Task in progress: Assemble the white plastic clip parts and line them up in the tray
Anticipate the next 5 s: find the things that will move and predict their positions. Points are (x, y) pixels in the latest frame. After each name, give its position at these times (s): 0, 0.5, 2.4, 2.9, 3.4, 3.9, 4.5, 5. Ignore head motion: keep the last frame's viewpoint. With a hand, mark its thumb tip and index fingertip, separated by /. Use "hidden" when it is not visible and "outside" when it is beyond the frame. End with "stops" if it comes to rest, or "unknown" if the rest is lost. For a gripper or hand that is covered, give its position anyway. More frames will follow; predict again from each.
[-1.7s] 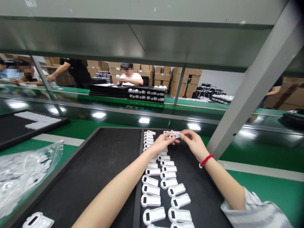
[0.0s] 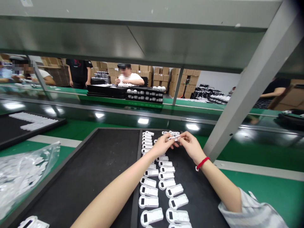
left hand: (176, 140)/(174, 142) (169, 136)/(170, 136) (165, 138)/(168, 137) (165, 139)/(167, 138) (165, 139)/(167, 138) (169, 139)/(171, 139) (172, 144)/(173, 145) (172, 143)/(173, 146)
right hand: (177, 138)/(178, 139) (173, 139)/(171, 135) unknown

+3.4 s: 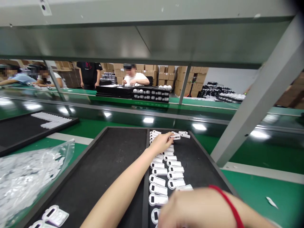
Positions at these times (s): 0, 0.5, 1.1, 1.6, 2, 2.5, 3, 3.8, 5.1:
left hand: (173, 138)/(175, 137) (177, 138)/(179, 138) (180, 143)/(182, 144) (180, 142)/(181, 145) (181, 142)/(184, 143) (183, 142)/(185, 144) (175, 136)/(176, 131) (167, 138)/(170, 138) (165, 135)/(167, 131)
right hand: outside/(161, 227) (181, 138)/(182, 138) (181, 139)/(181, 140) (180, 140)/(182, 140) (179, 136)/(180, 140) (182, 140)/(184, 141) (181, 140)/(178, 135) (174, 133)/(176, 132) (172, 133)/(174, 134)

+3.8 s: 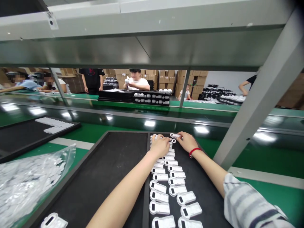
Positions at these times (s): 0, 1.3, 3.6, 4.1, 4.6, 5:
white plastic clip housing: hidden hidden (187, 151) (197, 125) (196, 122) (193, 124)
left hand: (168, 142)/(171, 142) (166, 139)/(168, 135) (187, 154)/(187, 150) (195, 128)/(195, 123) (194, 127)/(194, 121) (195, 127)/(192, 124)

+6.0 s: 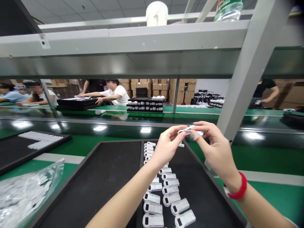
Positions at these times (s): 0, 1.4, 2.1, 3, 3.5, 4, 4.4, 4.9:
white plastic clip housing: (190, 131) (165, 137) (160, 145) hidden hidden hidden hidden hidden
left hand: (188, 133)/(188, 129) (158, 135)/(160, 131) (155, 147)/(157, 144) (169, 149)/(172, 144) (170, 150)/(174, 145) (169, 149)/(171, 142) (166, 145)/(169, 142) (171, 147)/(174, 144)
right hand: (193, 133)/(191, 131) (168, 140)/(168, 138) (170, 146)/(171, 144) unknown

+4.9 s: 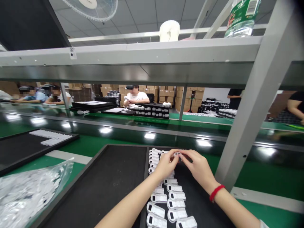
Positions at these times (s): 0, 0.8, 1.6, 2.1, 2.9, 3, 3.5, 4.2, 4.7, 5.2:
white plastic clip housing: (178, 154) (179, 153) (178, 157) (178, 157) (178, 157) (178, 155) (174, 148) (167, 151) stops
left hand: (178, 156)/(181, 152) (175, 152)/(178, 151) (182, 158)/(182, 154) (181, 158)/(183, 158) (179, 156)/(179, 158) (178, 155)/(180, 157) (156, 145)/(160, 144) (165, 156)/(168, 154) (165, 154)/(168, 153) (168, 154)/(172, 152)
right hand: (182, 156)/(179, 154) (187, 152)/(183, 151) (182, 156)/(184, 158) (182, 156)/(184, 155) (180, 159)/(178, 155) (180, 159)/(178, 155) (175, 148)/(176, 147) (169, 152)/(170, 151) (180, 148)/(181, 147) (181, 156)/(183, 156)

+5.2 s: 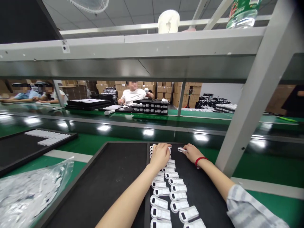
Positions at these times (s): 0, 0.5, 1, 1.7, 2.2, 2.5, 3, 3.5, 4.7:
white plastic clip housing: (182, 149) (185, 154) (197, 161) (193, 153) (196, 160) (192, 161) (186, 177) (192, 190) (192, 195)
small white plastic insert: hidden hidden hidden hidden hidden (203, 175) (194, 188) (195, 191) hidden
left hand: (168, 149)/(172, 147) (192, 157)/(193, 153) (199, 160)/(201, 162) (192, 153)/(196, 152) (197, 164)/(199, 158) (193, 166)/(195, 158) (186, 184)/(187, 171) (195, 199)/(198, 182) (193, 196)/(200, 192)
right hand: (181, 151)/(182, 151) (189, 161)/(187, 159) (212, 191)/(208, 187) outside outside (204, 176)/(199, 171) (197, 191)/(190, 185) (199, 194)/(200, 197) (194, 193)/(195, 195)

